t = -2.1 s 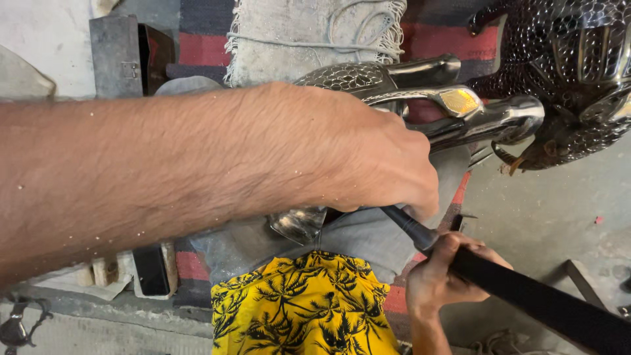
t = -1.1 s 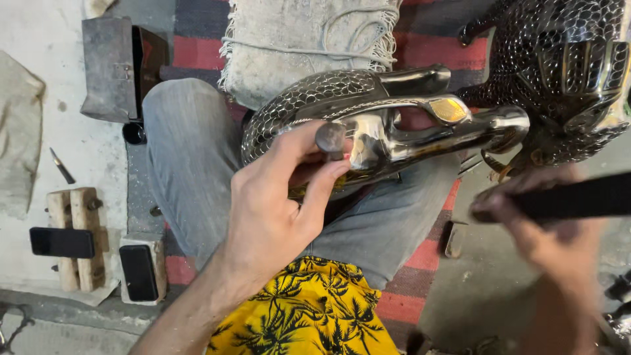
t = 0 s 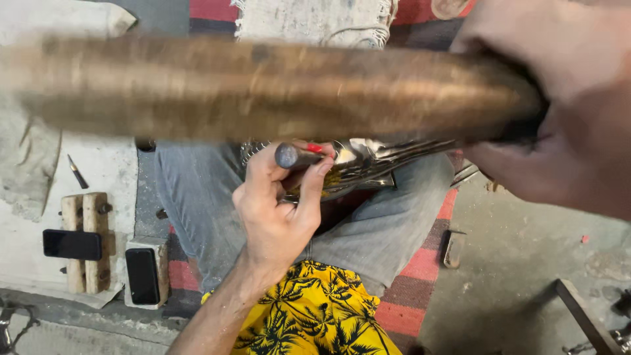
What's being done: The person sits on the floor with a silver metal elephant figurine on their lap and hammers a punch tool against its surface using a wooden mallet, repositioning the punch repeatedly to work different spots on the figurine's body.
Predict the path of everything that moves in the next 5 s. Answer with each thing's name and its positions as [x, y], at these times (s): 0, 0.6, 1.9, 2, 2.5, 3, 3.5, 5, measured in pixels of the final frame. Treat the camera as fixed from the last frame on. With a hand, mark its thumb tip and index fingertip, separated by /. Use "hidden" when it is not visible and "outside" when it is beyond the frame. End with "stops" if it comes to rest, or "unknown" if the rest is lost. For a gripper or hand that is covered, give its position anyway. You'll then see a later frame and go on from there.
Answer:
dark metal punch with red band: [298, 156] hidden [405, 195] [406, 196] [437, 177] [412, 169] [413, 185] [360, 127]
flat wooden mallet: [286, 91] [322, 119] [476, 207] [525, 250] [500, 254] [506, 241] [508, 229] [440, 127]
left hand: [320, 164]/[299, 150] [329, 158]/[323, 141] [353, 189]/[386, 187] [356, 185]/[404, 190] [373, 174]/[437, 178] [375, 178]/[418, 165] [370, 184]/[425, 182] [363, 144]/[378, 117]
right hand: [450, 137]/[449, 64] [474, 125]/[449, 79] [446, 220]/[450, 230] [433, 229]/[439, 238] [423, 241]/[431, 247] [431, 235]/[444, 235] [435, 218]/[450, 223] [488, 170]/[490, 168]

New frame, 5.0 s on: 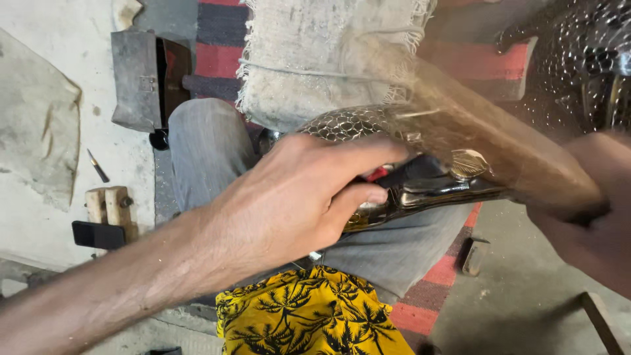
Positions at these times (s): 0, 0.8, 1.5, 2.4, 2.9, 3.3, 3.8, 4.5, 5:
dark metal punch with red band: [386, 170] [355, 176] [303, 160] [308, 166] [331, 160] [364, 152] [418, 200] [418, 251] [333, 145]
flat wooden mallet: [478, 133] [549, 60] [484, 45] [355, 54] [380, 50] [403, 45] outside [562, 280] [614, 247]
left hand: [388, 194]/[411, 158] [355, 200]/[353, 164] [325, 184]/[312, 144] [327, 190]/[304, 156] [338, 191]/[327, 151] [348, 193]/[350, 145] [373, 212]/[426, 182] [369, 231]/[449, 249] [331, 185]/[333, 119]
right hand: [533, 191]/[535, 187] [525, 180]/[524, 127] [539, 147]/[532, 96] [509, 101]/[503, 71] [504, 95]/[497, 65] [536, 115]/[538, 93] [535, 233]/[557, 234] [463, 260]/[471, 271] [530, 253]/[565, 234]

